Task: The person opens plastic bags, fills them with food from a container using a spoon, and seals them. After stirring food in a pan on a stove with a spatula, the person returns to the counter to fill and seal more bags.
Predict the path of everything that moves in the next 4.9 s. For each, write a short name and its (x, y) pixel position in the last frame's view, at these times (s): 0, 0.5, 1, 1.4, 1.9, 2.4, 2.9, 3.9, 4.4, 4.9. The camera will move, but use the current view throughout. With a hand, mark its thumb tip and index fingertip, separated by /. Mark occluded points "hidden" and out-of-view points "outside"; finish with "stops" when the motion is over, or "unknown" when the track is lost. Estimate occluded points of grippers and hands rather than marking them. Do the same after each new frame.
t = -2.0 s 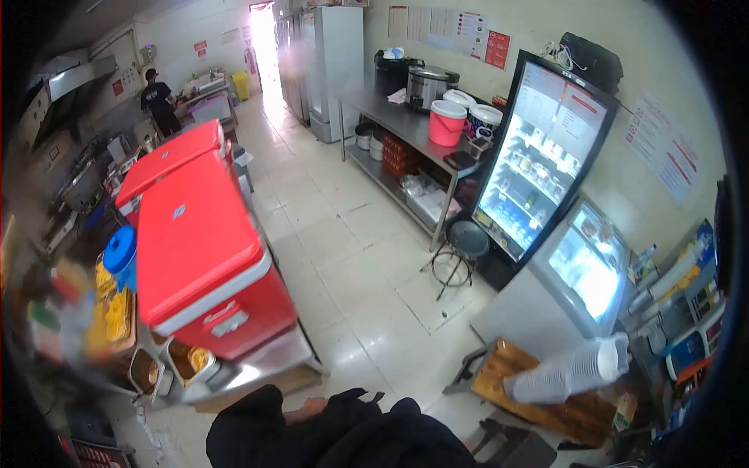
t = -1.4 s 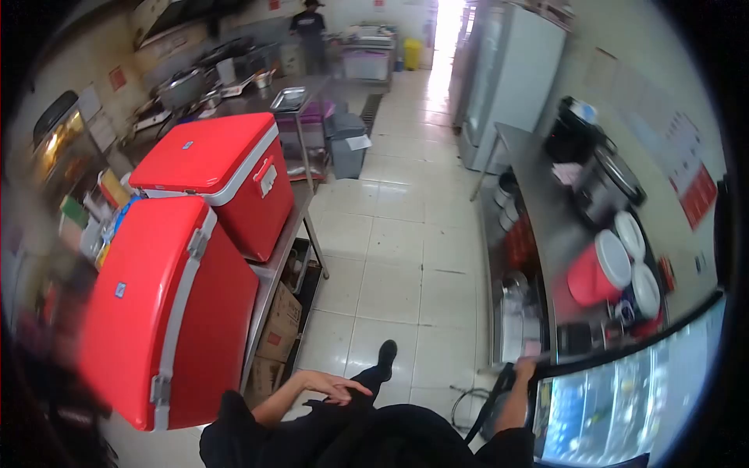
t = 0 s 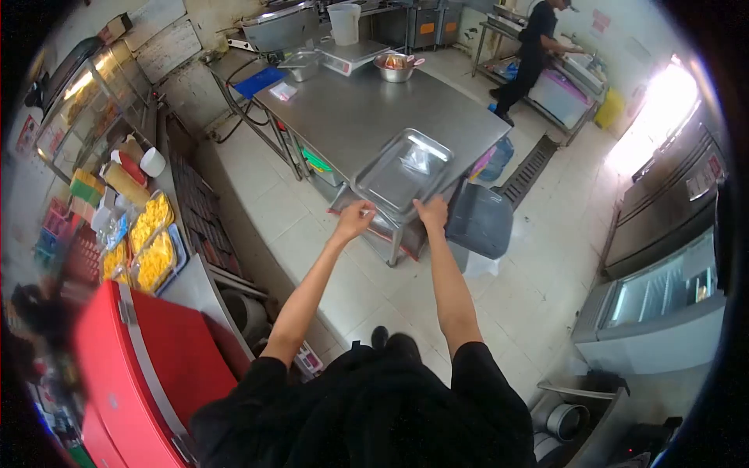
rectangular steel tray: (405, 173) (413, 162) (346, 121) (345, 128) stops
clear bag packet with blue label: (415, 160) (415, 160) (364, 126) (354, 126) (341, 111) (328, 114) (321, 116) (354, 90) stops
square steel lid: (300, 58) (300, 58) (300, 58) (300, 58) (300, 58) (300, 58) (300, 58) (300, 58) (315, 56) (352, 50)
square steel food container: (301, 68) (301, 68) (301, 68) (301, 68) (301, 68) (301, 68) (301, 68) (301, 68) (298, 68) (308, 82)
left hand: (374, 215)/(372, 206) (379, 162)/(376, 155) (323, 113)/(320, 111) (328, 97)/(331, 89) (318, 92)/(322, 95) (305, 88)/(302, 92) (303, 73)/(304, 76) (289, 70)/(292, 72) (282, 67)/(287, 69) (287, 77)/(290, 81)
right hand: (418, 199)/(437, 198) (437, 176)/(443, 181) (353, 116)/(361, 107) (346, 101)/(345, 102) (321, 96)/(324, 91) (318, 90)/(320, 86) (314, 94)/(316, 90) (304, 62)/(306, 62) (315, 53)/(322, 57) (349, 48)/(358, 50)

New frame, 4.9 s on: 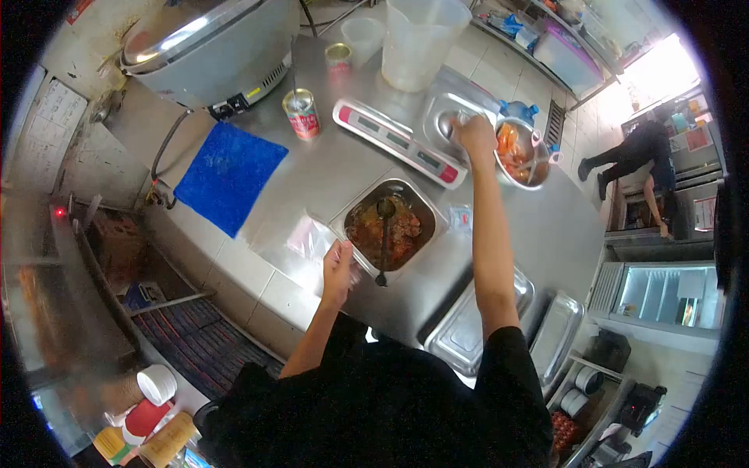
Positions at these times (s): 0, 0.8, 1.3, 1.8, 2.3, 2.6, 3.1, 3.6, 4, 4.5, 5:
square steel food container: (389, 228) (441, 283) stops
black long-handled spoon: (384, 240) (384, 240) (384, 240) (384, 240) (384, 240) (384, 240) (384, 240) (384, 240) (384, 240) (400, 246) (416, 253)
small clear zip bag: hidden (502, 343) (507, 359) (498, 373) (496, 360) (493, 359) (500, 350) (511, 337) (513, 359) (519, 355) (421, 340)
left hand: (344, 240)/(355, 245) (469, 352)/(473, 345) (495, 365)/(497, 355) (494, 375)/(494, 372) (501, 373)/(500, 369) (500, 370)/(493, 369) (488, 366)/(479, 362) (496, 347)/(493, 349) (500, 351)/(502, 356) (504, 354)/(492, 369) (421, 351)/(422, 332)
right hand: (455, 124)/(468, 128) (509, 344)/(509, 336) (515, 366)/(516, 363) (510, 364)/(519, 357) (496, 378)/(503, 361) (497, 375)/(497, 368) (490, 376)/(499, 372) (506, 363)/(514, 361) (527, 358)/(531, 356) (522, 358)/(539, 366) (460, 326)/(462, 324)

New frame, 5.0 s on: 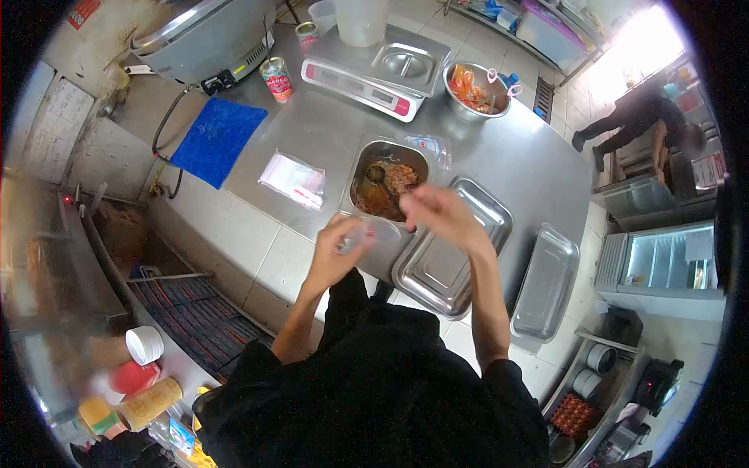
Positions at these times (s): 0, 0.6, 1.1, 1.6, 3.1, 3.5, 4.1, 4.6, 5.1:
black long-handled spoon: (390, 197) (401, 184) (381, 201) (422, 187) (421, 140) (426, 181) (410, 201) (397, 216) (397, 216)
small clear zip bag: (369, 236) (332, 211) (334, 205) (313, 199) (377, 160) (367, 161) (376, 153) (392, 153) (420, 143)
left hand: (370, 250)/(369, 226) (332, 219)/(337, 214) (334, 215)/(342, 216) (319, 204)/(316, 202) (380, 158)/(379, 155) (377, 164)/(367, 153) (375, 155)/(365, 157) (380, 153)/(382, 150) (407, 145)/(402, 138)
right hand: (403, 211)/(408, 212) (412, 199)/(411, 200) (395, 206)/(393, 204) (427, 193)/(420, 187) (462, 166)/(453, 145) (449, 190)/(449, 188) (395, 156)/(387, 161) (402, 156)/(397, 153) (434, 134)/(442, 132)

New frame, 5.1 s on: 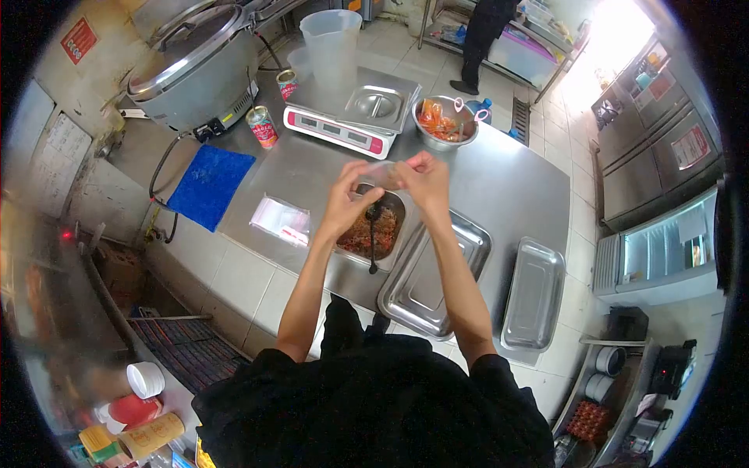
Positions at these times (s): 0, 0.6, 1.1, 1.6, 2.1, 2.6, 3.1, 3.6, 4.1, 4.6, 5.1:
small clear zip bag: (384, 177) (407, 217) (421, 249) (444, 238) hidden hidden hidden (440, 236) stops
small clear zip bag: hidden hidden hidden hidden (500, 306) outside outside outside outside outside (471, 286)
left hand: (374, 180)/(370, 174) (396, 198)/(396, 200) (441, 236)/(432, 237) (453, 216)/(448, 211) (497, 296)/(504, 276) outside outside outside outside outside (454, 290)/(452, 292)
right hand: (398, 167)/(406, 164) (430, 213)/(430, 207) (448, 242)/(447, 235) (474, 230)/(474, 228) (499, 310)/(506, 308) outside outside outside outside outside (463, 325)/(465, 328)

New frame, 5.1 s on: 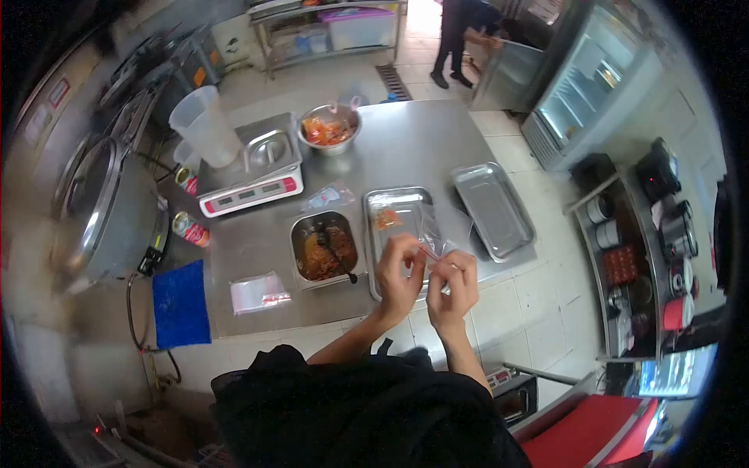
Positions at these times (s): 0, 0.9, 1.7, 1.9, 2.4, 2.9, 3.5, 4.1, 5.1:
black long-handled spoon: (335, 255) (335, 255) (324, 234) (324, 248) (337, 248) (347, 229) (319, 206) (330, 189) (333, 213)
small clear zip bag: (429, 234) (403, 217) (302, 309) (313, 302) (304, 301) (293, 276) (311, 245) (301, 221) (293, 229)
left hand: (420, 247)/(419, 249) (401, 219)/(397, 233) (296, 312)/(291, 301) (296, 303)/(299, 291) (289, 298)/(292, 287) (285, 274)/(282, 267) (307, 240)/(300, 228) (301, 228)/(283, 215) (295, 234)/(274, 226)
right hand: (446, 265)/(447, 265) (423, 198)/(443, 199) (332, 247)/(336, 241) (338, 247)/(338, 245) (342, 242)/(340, 245) (353, 221)/(350, 226) (328, 211)/(324, 204) (346, 188)/(341, 187) (342, 213)/(338, 211)

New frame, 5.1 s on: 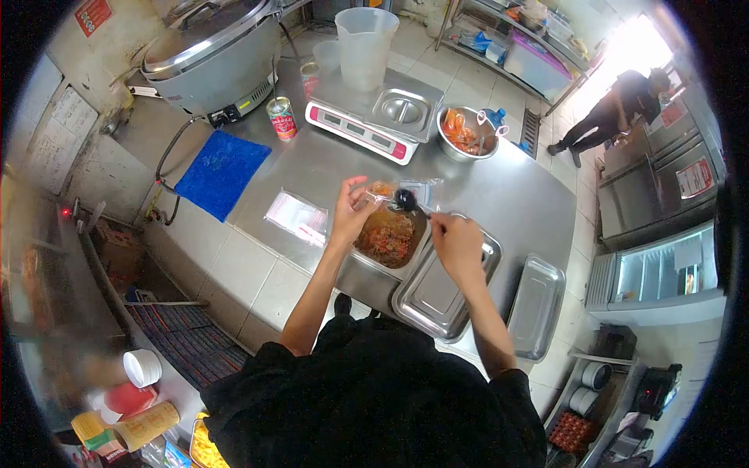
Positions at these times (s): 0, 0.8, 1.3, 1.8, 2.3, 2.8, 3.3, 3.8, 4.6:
black long-handled spoon: (428, 214) (390, 247) (390, 247) (390, 247) (390, 247) (390, 247) (390, 247) (390, 247) hidden
small clear zip bag: (378, 193) (386, 200) (389, 201) (403, 204) (416, 224) (469, 232) (450, 247) (450, 247) hidden
small clear zip bag: hidden hidden hidden hidden hidden hidden hidden (298, 218) (327, 226)
left hand: (380, 201)/(367, 180) (373, 203)/(374, 201) (380, 193)/(376, 185) (392, 186)/(397, 188) (426, 201)/(422, 205) (466, 226)/(463, 222) (310, 231)/(301, 207) (302, 227)/(293, 212) (317, 250)/(321, 253)
right hand: (436, 220)/(433, 214) (400, 211)/(397, 208) (403, 191)/(408, 190) (421, 201)/(420, 197) (433, 208)/(430, 202) (486, 234)/(485, 227) (377, 215)/(380, 213) (315, 239)/(320, 234) (345, 218)/(342, 213)

